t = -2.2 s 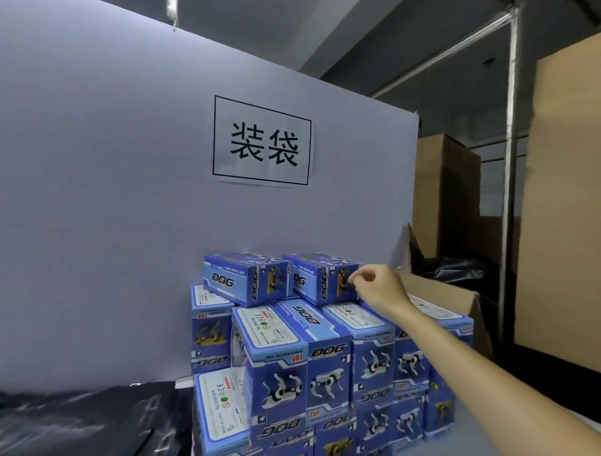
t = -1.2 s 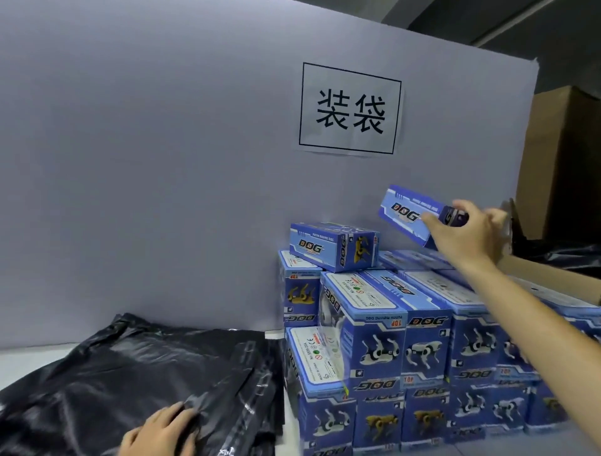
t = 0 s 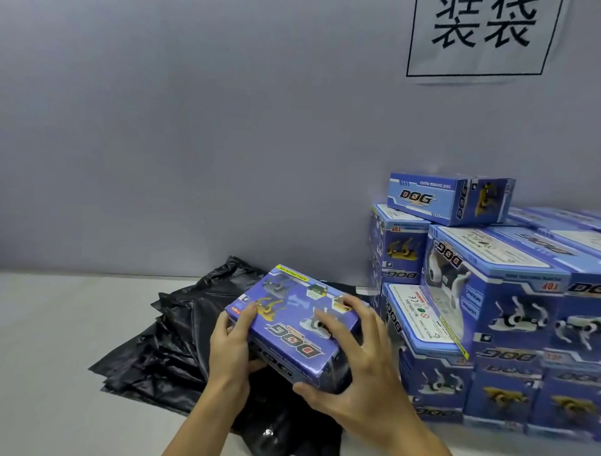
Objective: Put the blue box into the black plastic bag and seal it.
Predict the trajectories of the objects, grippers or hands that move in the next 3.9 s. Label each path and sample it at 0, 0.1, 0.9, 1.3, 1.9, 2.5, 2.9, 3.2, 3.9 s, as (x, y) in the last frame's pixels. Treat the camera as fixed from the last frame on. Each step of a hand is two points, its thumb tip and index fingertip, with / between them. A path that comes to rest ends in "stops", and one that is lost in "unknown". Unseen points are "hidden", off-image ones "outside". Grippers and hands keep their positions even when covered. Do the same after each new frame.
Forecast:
blue DOG toy box: (293, 324) (290, 322) (328, 295) (312, 328) (309, 367) (305, 338) (303, 342) (317, 355) (328, 346)
black plastic bag: (254, 362) (254, 362) (264, 359) (261, 389) (248, 310) (232, 317) (231, 301) (258, 306) (273, 291)
left hand: (256, 305)/(256, 307) (251, 304)/(250, 307) (286, 386)/(291, 340) (259, 345)/(266, 333) (230, 319)/(237, 325) (229, 307)/(239, 320) (249, 314)/(259, 299) (288, 328)/(298, 315) (246, 293)/(217, 283)
right hand: (291, 389)/(310, 310) (303, 373)/(337, 290) (385, 299)/(360, 302) (370, 309)/(343, 325) (347, 331)/(333, 358) (347, 312)/(364, 300) (317, 334)/(333, 341) (308, 342)/(313, 358) (321, 332)/(314, 345)

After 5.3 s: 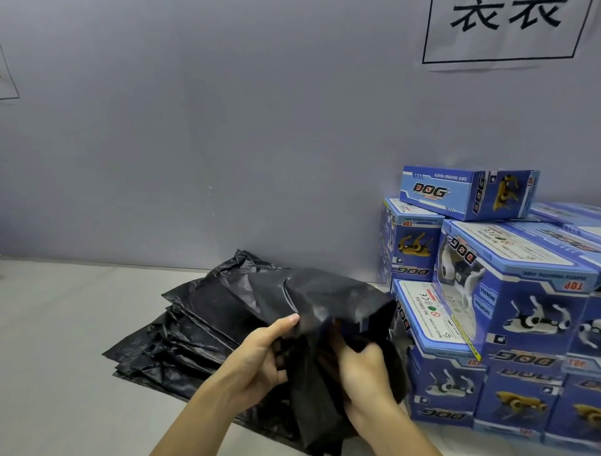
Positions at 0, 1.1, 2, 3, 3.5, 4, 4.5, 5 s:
blue DOG toy box: (349, 331) (301, 346) (296, 345) (297, 339) hidden hidden hidden hidden
black plastic bag: (315, 315) (283, 322) (292, 320) (286, 330) (292, 331) (283, 319) (282, 319) (290, 331)
left hand: (302, 317)/(313, 321) (296, 354)/(303, 306) (253, 337)/(269, 312) (210, 342)/(228, 327) (200, 357)/(242, 358) (219, 315)/(221, 296) (209, 308)/(221, 300) (218, 313)/(219, 336)
right hand: (322, 326)/(324, 334) (313, 339)/(315, 310) (332, 342)/(334, 298) (353, 344)/(316, 335) (375, 377)/(330, 383) (342, 333)/(335, 324) (342, 327)/(345, 349) (348, 318)/(365, 349)

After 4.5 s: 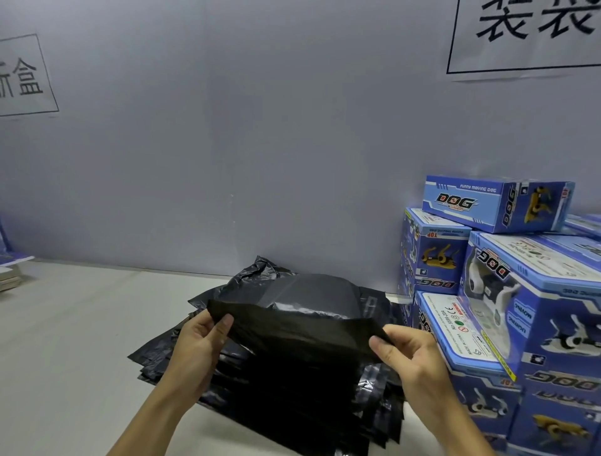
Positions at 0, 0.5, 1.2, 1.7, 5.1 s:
black plastic bag: (305, 329) (312, 341) (314, 336) (314, 334) hidden
left hand: (233, 315)/(244, 307) (240, 320)/(242, 343) (271, 343)/(272, 330) (281, 326)/(291, 323) unknown
right hand: (366, 339)/(370, 362) (371, 330)/(390, 363) (361, 337)/(382, 335) (339, 340)/(352, 318) unknown

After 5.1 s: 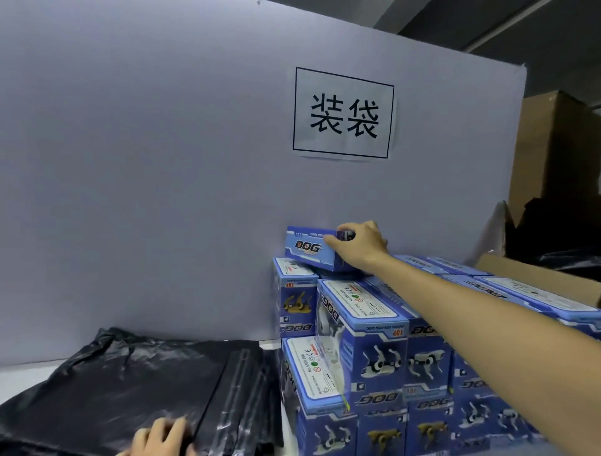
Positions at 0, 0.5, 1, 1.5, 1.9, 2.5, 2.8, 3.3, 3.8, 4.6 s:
blue DOG toy box: hidden (231, 225) (176, 382) (165, 402) (189, 385) (203, 381) (198, 389) outside (201, 417) (206, 409)
black plastic bag: (150, 390) (142, 400) (66, 405) (66, 405) (66, 405) (80, 408) (79, 412) (114, 386) (101, 387) (117, 377)

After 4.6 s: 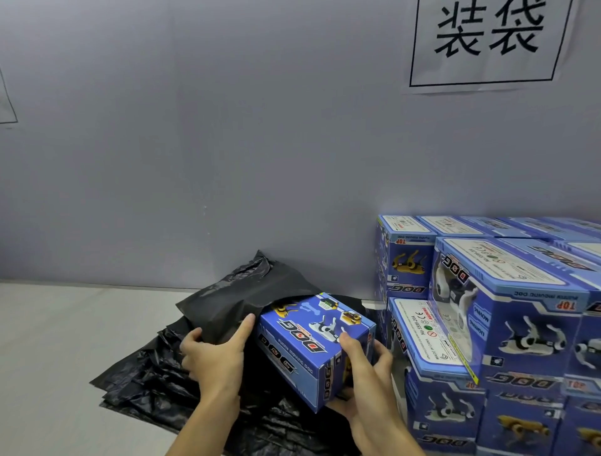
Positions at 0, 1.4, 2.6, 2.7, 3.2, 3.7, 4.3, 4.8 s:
blue DOG toy box: (315, 348) (325, 356) hidden hidden hidden hidden hidden hidden
black plastic bag: (244, 306) (270, 306) (318, 338) (309, 334) (295, 350) (288, 353) (289, 346) (289, 340)
left hand: (251, 313)/(206, 328) (263, 308)/(281, 321) (310, 349)/(313, 359) (296, 330)/(302, 347) (275, 332)/(276, 328) (282, 360)/(280, 357) (198, 391)/(260, 371) (230, 328)/(243, 315)

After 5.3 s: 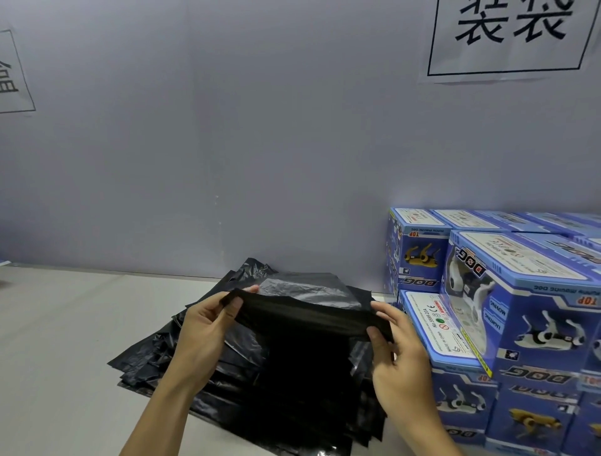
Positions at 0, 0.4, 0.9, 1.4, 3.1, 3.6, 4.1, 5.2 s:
black plastic bag: (308, 329) (305, 339) (308, 347) (309, 349) hidden hidden outside hidden
left hand: (242, 299)/(253, 289) (239, 287)/(259, 286) (260, 331)/(244, 348) (264, 325)/(276, 328) unknown
right hand: (368, 326)/(365, 307) (371, 325)/(360, 339) (355, 355)/(375, 374) (352, 341)/(353, 336) unknown

